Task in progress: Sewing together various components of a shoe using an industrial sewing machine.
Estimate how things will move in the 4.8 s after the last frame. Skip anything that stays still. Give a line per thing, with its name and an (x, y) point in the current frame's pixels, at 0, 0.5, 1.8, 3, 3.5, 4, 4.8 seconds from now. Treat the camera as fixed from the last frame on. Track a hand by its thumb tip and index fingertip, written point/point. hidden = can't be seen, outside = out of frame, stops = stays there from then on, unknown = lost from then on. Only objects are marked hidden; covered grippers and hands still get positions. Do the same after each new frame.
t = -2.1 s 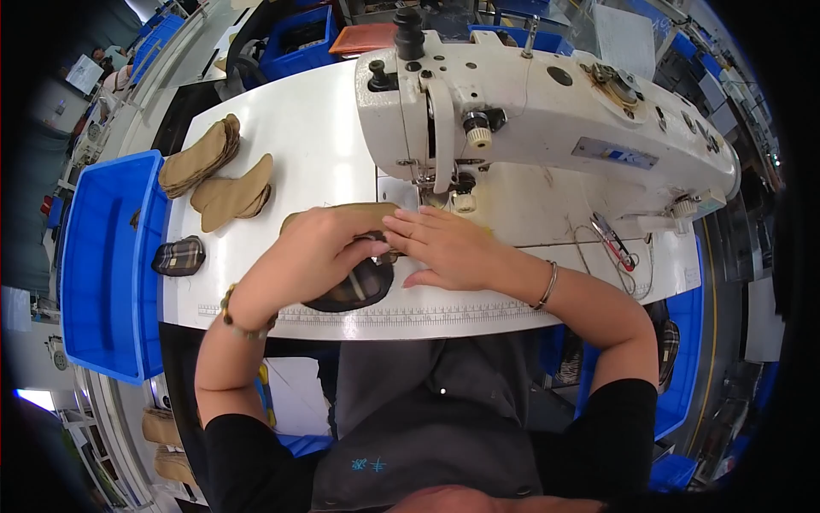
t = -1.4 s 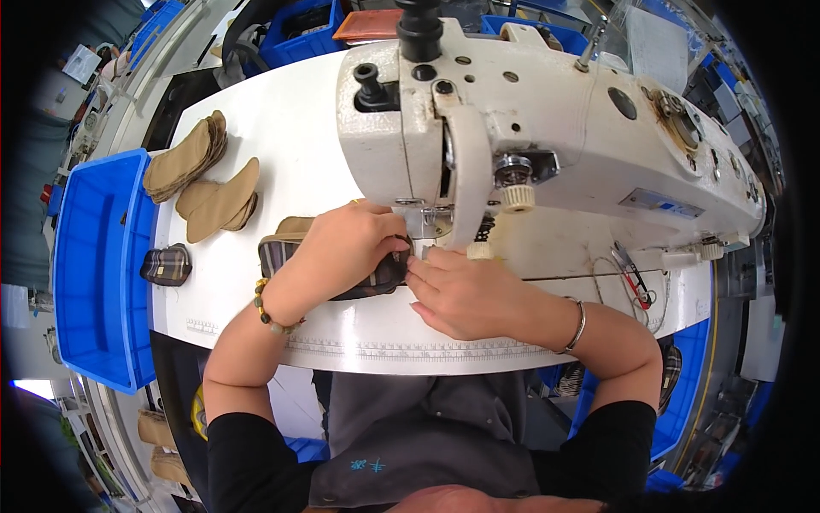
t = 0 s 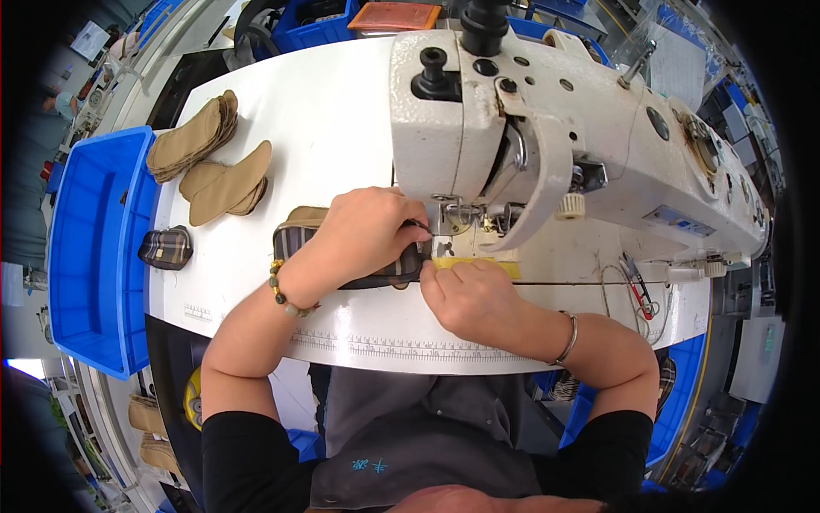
plaid shoe upper with tan sole piece: (346, 254) (351, 254) (352, 253) (371, 223) (365, 217) stops
left hand: (419, 230)/(415, 225) (422, 232)/(412, 225) (417, 236)/(409, 229) (422, 182)/(431, 164) (423, 235)/(433, 218) (423, 218)/(433, 205) (424, 224)/(430, 209)
right hand: (443, 286)/(434, 271) (447, 298)/(429, 266) (440, 289)/(430, 265) (467, 252)/(448, 226) (458, 244)/(452, 229) (458, 231)/(462, 230) (472, 239)/(449, 223)

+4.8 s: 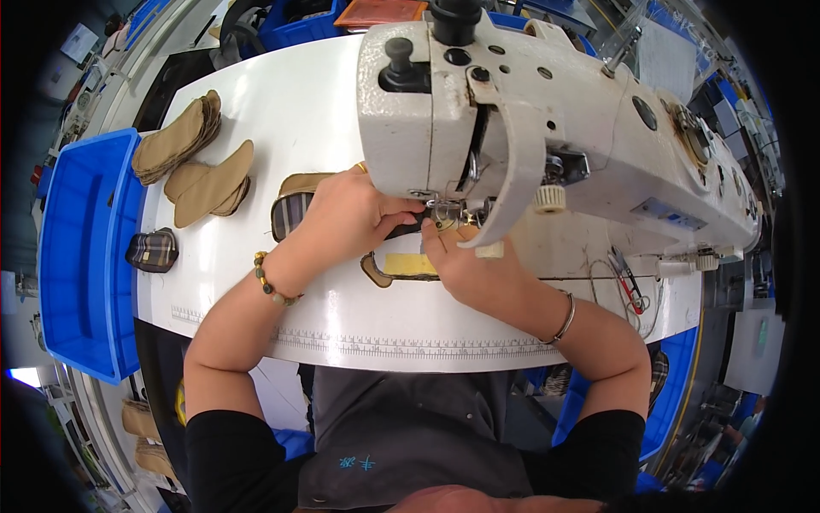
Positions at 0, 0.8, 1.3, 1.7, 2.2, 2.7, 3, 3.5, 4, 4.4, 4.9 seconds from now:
plaid shoe upper with tan sole piece: (346, 213) (348, 223) (350, 244) (369, 274) (378, 276) (381, 275) (375, 274) (381, 290) (386, 285) stops
left hand: (408, 221)/(415, 206) (406, 217)/(415, 198) (404, 214)/(410, 197) (405, 219)/(408, 195) (412, 219)/(405, 194) (409, 211)/(402, 194) (407, 210)/(399, 194) (394, 227)/(388, 207) (398, 258)/(414, 230) (391, 251)/(419, 224) (391, 252)/(420, 227)
right hand: (458, 235)/(435, 219) (451, 262)/(428, 234) (448, 261)/(431, 230) (444, 267)/(431, 244) (435, 271)/(425, 249) (438, 278)/(436, 265) (412, 310)/(415, 292) (417, 299)/(422, 280) (418, 300)/(423, 281) (418, 282)/(423, 255) (422, 297)/(425, 278)

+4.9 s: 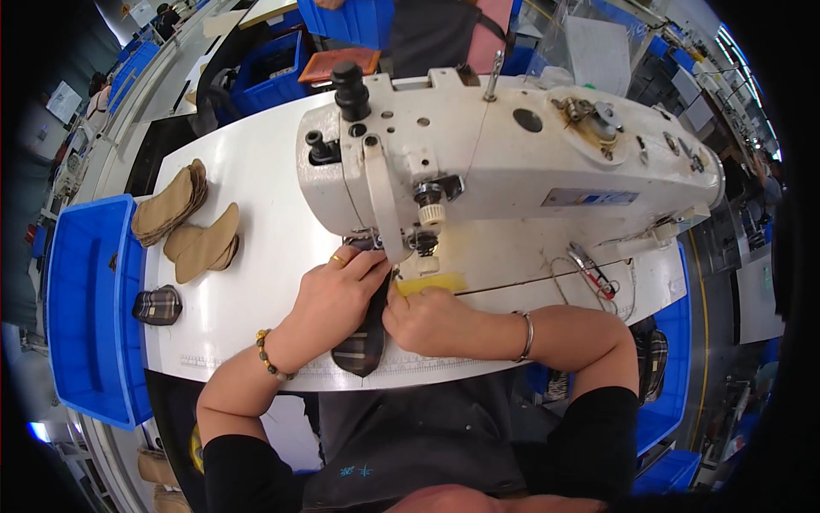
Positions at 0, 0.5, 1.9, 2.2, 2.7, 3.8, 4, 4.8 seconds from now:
plaid shoe upper with tan sole piece: (364, 314) (365, 320) (362, 298) (359, 293) (362, 292) (362, 263) stops
left hand: (365, 289)/(386, 264) (369, 292)/(386, 270) (364, 339)/(376, 307) (362, 335)/(375, 303) (376, 336)/(388, 303) (371, 299)/(381, 271) (358, 290)/(370, 267) (375, 294)/(384, 278)
right hand: (400, 325)/(400, 308) (401, 330)/(399, 311) (401, 363)/(402, 352) (400, 361)/(400, 348) (402, 366)/(401, 350) (400, 325)/(405, 315) (404, 305)/(408, 298) (404, 284)/(405, 281)

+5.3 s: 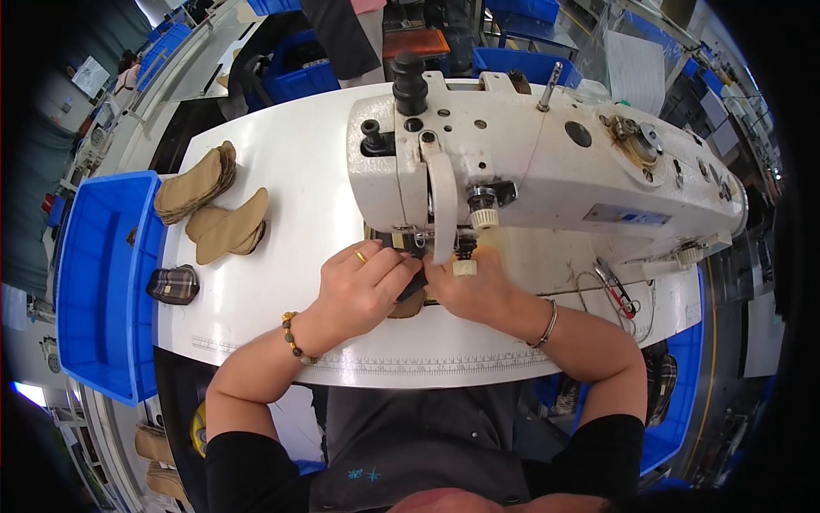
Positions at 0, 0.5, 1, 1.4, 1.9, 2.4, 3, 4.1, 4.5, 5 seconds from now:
left hand: (401, 278)/(411, 263) (397, 284)/(419, 269) (399, 282)/(413, 269) (410, 305)/(415, 269) (401, 316)/(412, 285) (403, 314)/(413, 287) (403, 283)/(413, 262) (412, 265)/(413, 246) (411, 250)/(398, 236) (405, 262)/(393, 254)
right hand: (432, 275)/(437, 268) (427, 289)/(444, 282) (437, 291)/(450, 294) (433, 292)/(444, 290) (432, 327)/(435, 319) (429, 326)/(434, 321) (434, 302)/(439, 302) (439, 276)/(437, 271) (427, 261)/(429, 258) (434, 267)/(435, 267)

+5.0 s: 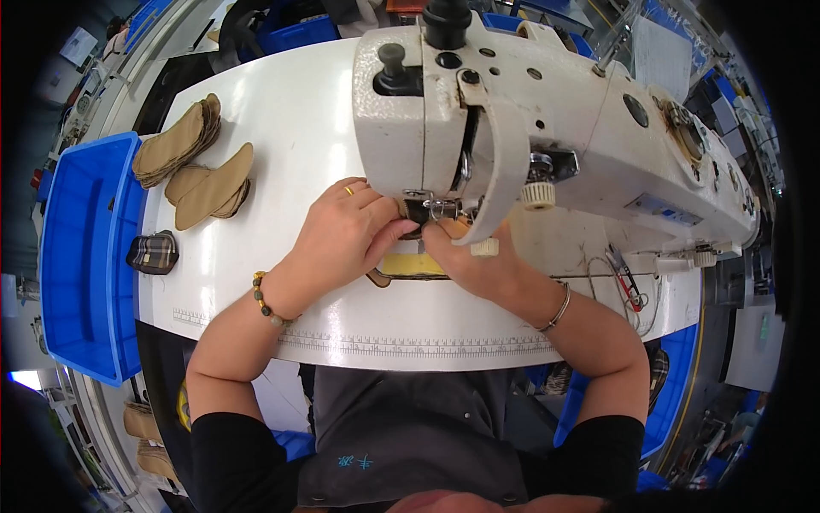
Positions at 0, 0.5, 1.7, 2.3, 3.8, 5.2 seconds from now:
plaid shoe upper with tan sole piece: (405, 208) (394, 205) (397, 211) (393, 211) (350, 194) (347, 208)
left hand: (406, 230)/(393, 221) (398, 237)/(408, 215) (404, 234)/(408, 219) (410, 239)/(411, 221) (414, 215)/(410, 180) (413, 218)/(408, 179)
right hand: (437, 237)/(439, 237) (438, 238)/(437, 234) (446, 271)/(427, 238) (448, 258)/(429, 233) (433, 266)/(422, 243) (432, 263)/(419, 242)

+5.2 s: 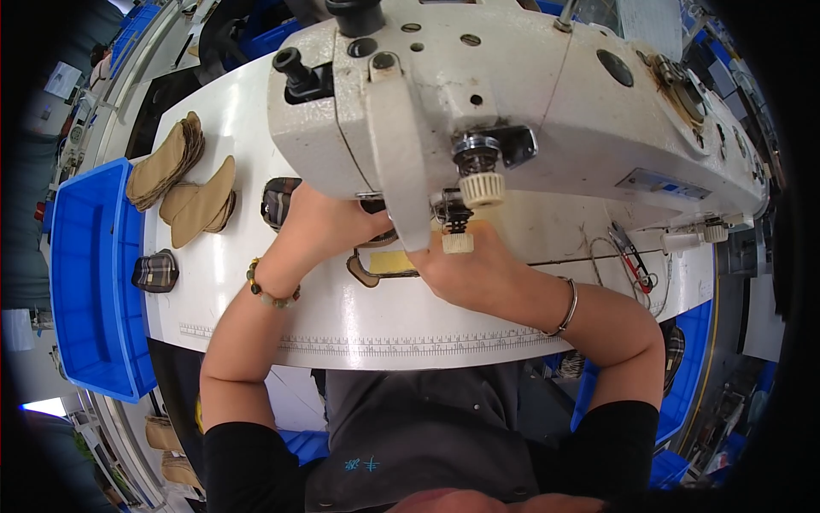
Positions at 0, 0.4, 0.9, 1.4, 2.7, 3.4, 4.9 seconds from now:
plaid shoe upper with tan sole piece: (331, 210) (331, 214) (337, 218) (333, 213) (333, 238) (327, 220) (333, 238)
left hand: (399, 213)/(391, 173) (403, 213)/(393, 174) (345, 246)/(339, 236) (355, 234)/(351, 226) (380, 238)/(392, 226) (377, 237)/(394, 223) (372, 237)/(390, 226)
right hand: (424, 257)/(409, 237) (430, 254)/(413, 228) (431, 254)/(410, 230) (419, 232)/(429, 230) (423, 244)/(416, 236) (429, 257)/(413, 238) (429, 255)/(431, 247)

